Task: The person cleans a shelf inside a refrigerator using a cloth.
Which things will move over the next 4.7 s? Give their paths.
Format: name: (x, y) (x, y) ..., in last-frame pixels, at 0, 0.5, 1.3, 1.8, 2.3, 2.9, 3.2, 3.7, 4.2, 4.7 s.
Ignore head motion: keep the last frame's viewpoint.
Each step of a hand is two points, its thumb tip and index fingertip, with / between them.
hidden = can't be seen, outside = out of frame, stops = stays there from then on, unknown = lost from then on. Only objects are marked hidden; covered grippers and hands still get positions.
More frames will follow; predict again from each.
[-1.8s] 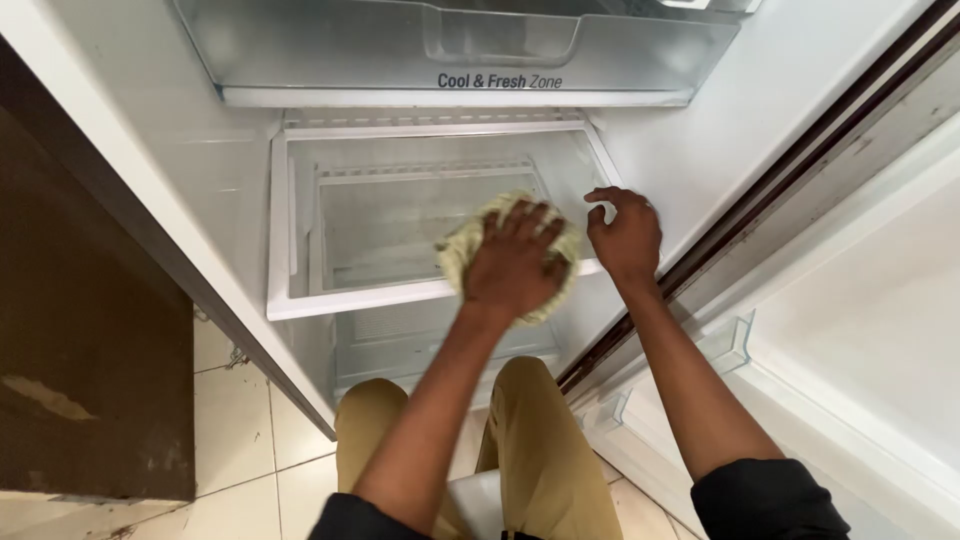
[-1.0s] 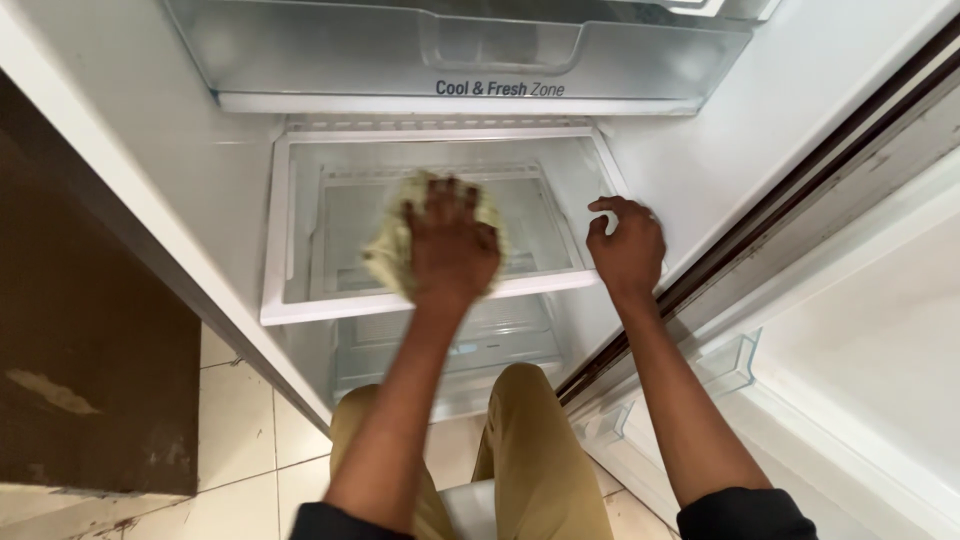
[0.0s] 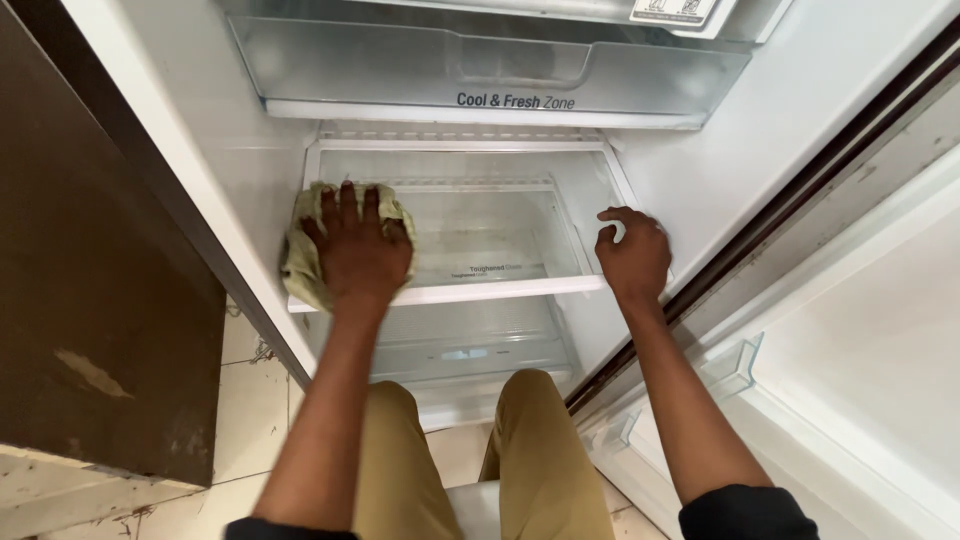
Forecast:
light green checked cloth: (345, 246) (547, 257) (351, 237) (525, 232) (555, 232) (529, 235) (529, 235) (467, 220) (372, 223) (415, 243)
left hand: (392, 225)/(370, 187) (588, 262)/(582, 223) (404, 221)/(390, 182) (574, 223)/(562, 188) (586, 238)/(603, 202) (415, 232)/(400, 193) (488, 224)/(479, 183) (533, 236)/(530, 202) (441, 222)/(433, 187) (488, 258)/(487, 222)

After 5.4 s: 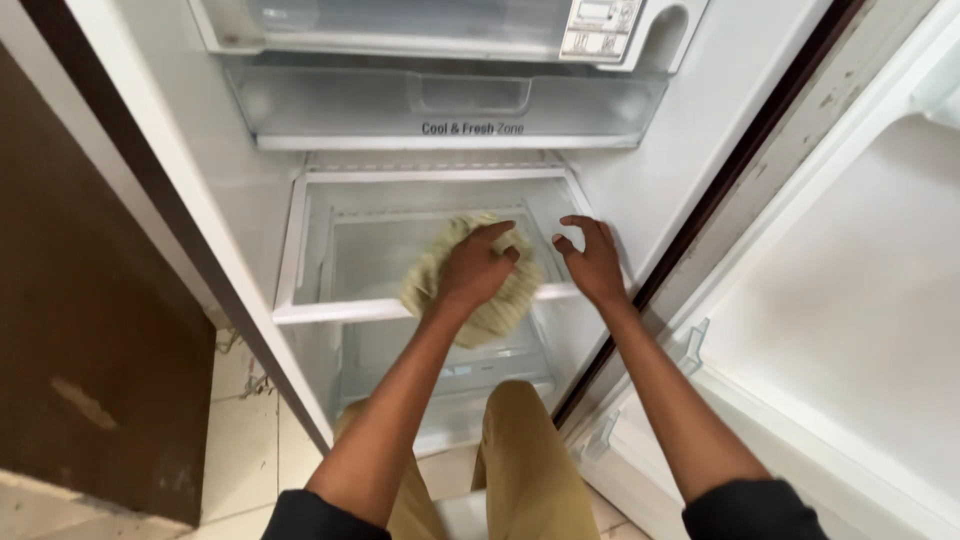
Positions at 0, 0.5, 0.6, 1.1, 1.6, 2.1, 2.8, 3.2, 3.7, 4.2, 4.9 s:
light green checked cloth: (471, 279) (409, 277) (399, 263) (532, 255) (550, 241) (414, 266) (514, 235) (415, 256) (547, 214) (388, 207) (536, 196)
left hand: (501, 249)/(499, 221) (339, 228)/(350, 210) (342, 237)/(353, 210) (381, 241)/(366, 210) (382, 241)/(366, 210) (353, 243)/(361, 214) (359, 238)/(358, 213) (349, 237)/(350, 212) (359, 242)/(356, 217) (358, 243)/(343, 207) (355, 240)/(349, 213)
right hand: (558, 238)/(566, 221) (395, 257)/(409, 213) (376, 251)/(381, 207) (518, 244)/(516, 205) (536, 227)/(540, 195) (387, 267)/(378, 219) (493, 220)/(505, 181) (384, 269)/(371, 216) (529, 196)/(550, 169) (371, 194)/(371, 190) (516, 173)/(521, 177)

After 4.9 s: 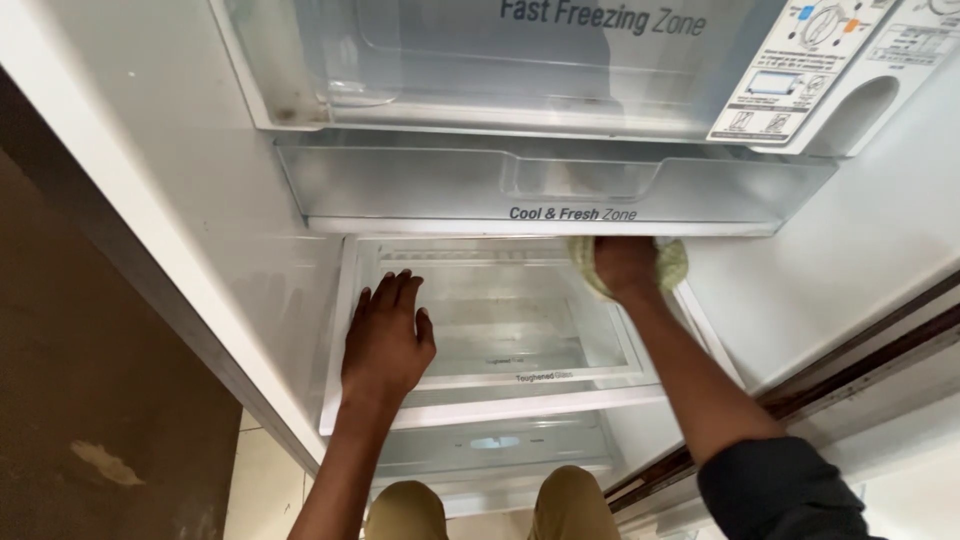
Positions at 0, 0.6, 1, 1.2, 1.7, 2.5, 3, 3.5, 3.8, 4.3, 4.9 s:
light green checked cloth: (627, 262) (422, 302) (585, 304) (665, 317) (461, 355) (666, 336) (567, 281) (449, 349) (433, 322) (432, 313) (664, 332)
left hand: (419, 315)/(414, 279) (389, 300)/(385, 269) (392, 299)/(397, 277) (397, 302)/(395, 278) (399, 286)/(394, 268) (445, 316)/(434, 275) (453, 304)/(428, 257) (392, 272)/(379, 243) (379, 279)/(369, 246) (389, 279)/(380, 250) (419, 307)/(406, 260)
right hand: (602, 230)/(605, 232) (377, 309)/(368, 266) (567, 289)/(547, 252) (643, 299)/(639, 263) (415, 344)/(407, 288) (654, 327)/(656, 291) (544, 272)/(550, 239) (427, 382)/(411, 333) (394, 347)/(389, 293) (393, 340)/(394, 281) (644, 322)/(648, 288)

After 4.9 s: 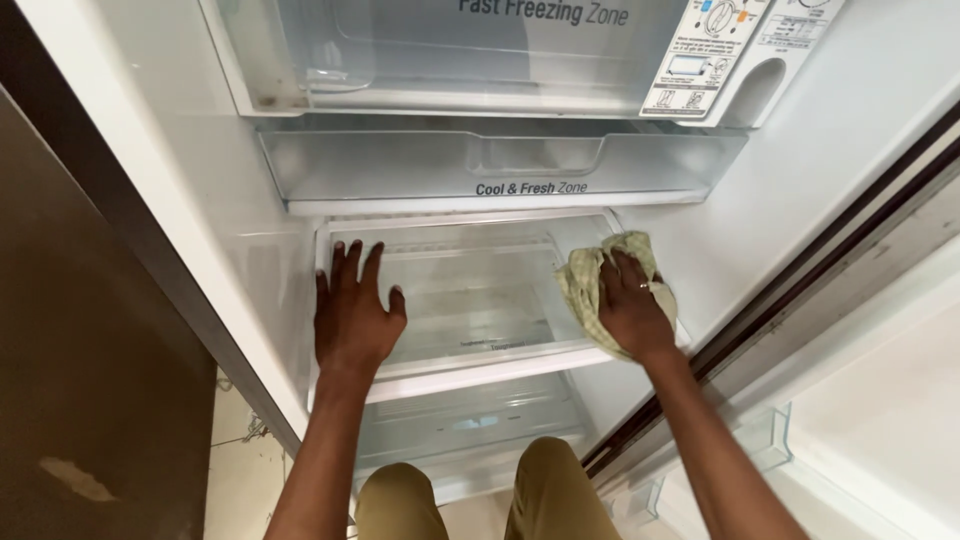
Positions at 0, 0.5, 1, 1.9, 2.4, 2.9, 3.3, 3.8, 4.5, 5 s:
light green checked cloth: (617, 294) (425, 353) (384, 358) (608, 256) (447, 248) (591, 224) (501, 235) (477, 246) (591, 244) (419, 239)
left hand: (390, 286)/(375, 242) (393, 257)/(372, 254) (396, 259)/(370, 255) (403, 266)/(377, 241) (402, 269)/(377, 246) (395, 265)/(379, 246) (395, 263)/(377, 248) (383, 268)/(378, 267) (378, 265)/(373, 273) (371, 256)/(368, 230)
right hand: (599, 287)/(600, 256) (403, 367)/(396, 318) (333, 378)/(329, 342) (599, 256)/(595, 225) (441, 236)/(454, 218) (569, 203)/(577, 193) (467, 216)/(479, 210) (466, 247)/(457, 216) (569, 240)/(575, 212) (382, 242)/(388, 214)

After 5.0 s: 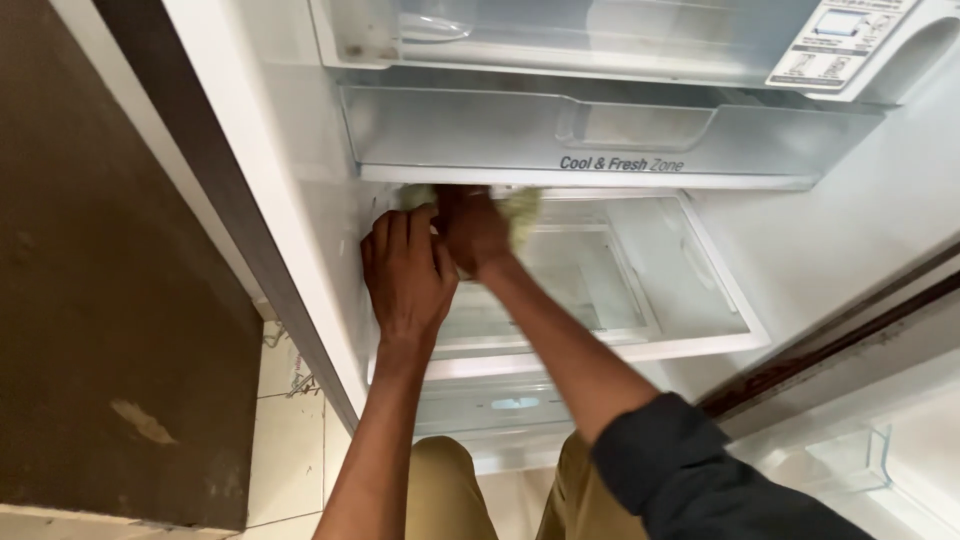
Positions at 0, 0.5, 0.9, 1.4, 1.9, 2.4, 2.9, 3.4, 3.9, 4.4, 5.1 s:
light green checked cloth: (474, 220) (453, 266) (676, 254) (490, 298) (494, 340) (701, 306) (523, 326) (692, 277) (518, 261) (648, 232) (498, 227)
left hand: (431, 240)/(430, 212) (423, 229)/(423, 207) (434, 244)/(439, 224) (436, 206)/(421, 208) (437, 221)/(422, 226) (464, 250)/(427, 215) (457, 251)/(429, 217) (462, 259)/(457, 226) (459, 260)/(453, 221) (464, 254)/(459, 221) (456, 260)/(441, 224)
right hand: (436, 222)/(443, 192) (415, 287)/(408, 254) (649, 256)/(646, 217) (460, 312)/(459, 262) (475, 358)/(470, 297) (665, 291)/(673, 257) (492, 333)/(491, 285) (667, 273)/(671, 233) (486, 270)/(484, 229) (612, 211)/(628, 179) (465, 218)/(468, 191)

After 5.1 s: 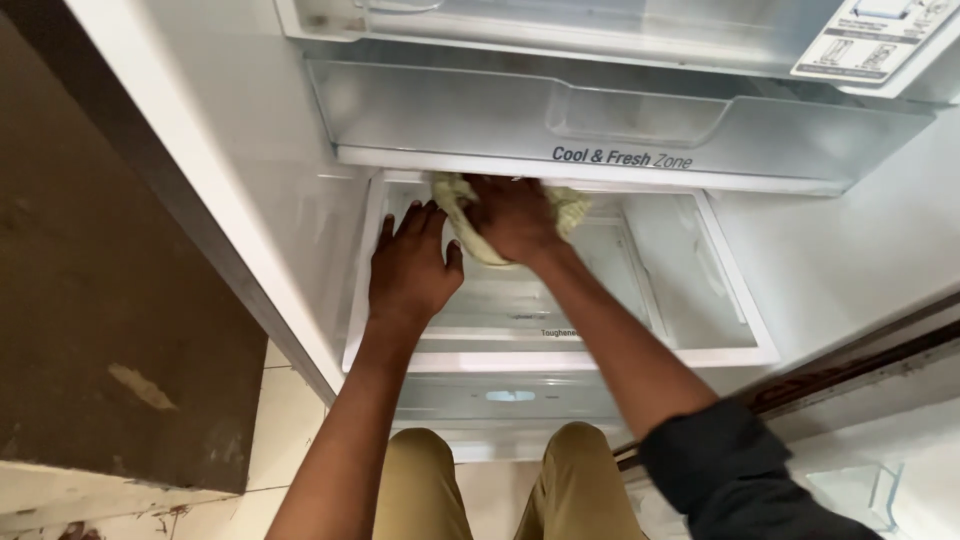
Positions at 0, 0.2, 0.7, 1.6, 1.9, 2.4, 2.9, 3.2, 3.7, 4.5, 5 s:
light green checked cloth: (498, 216) (591, 216) (669, 241) (505, 312) (670, 310) (573, 294) (642, 264) (665, 233) (511, 234) (587, 220) (502, 225)
right hand: (464, 204)/(471, 176) (556, 195)/(573, 186) (638, 228)/(650, 197) (467, 319)/(479, 266) (637, 311)/(643, 270) (539, 304)/(536, 290) (622, 280)/(613, 240) (641, 226)/(648, 192) (476, 244)/(479, 201) (550, 193)/(568, 183) (471, 218)/(474, 172)

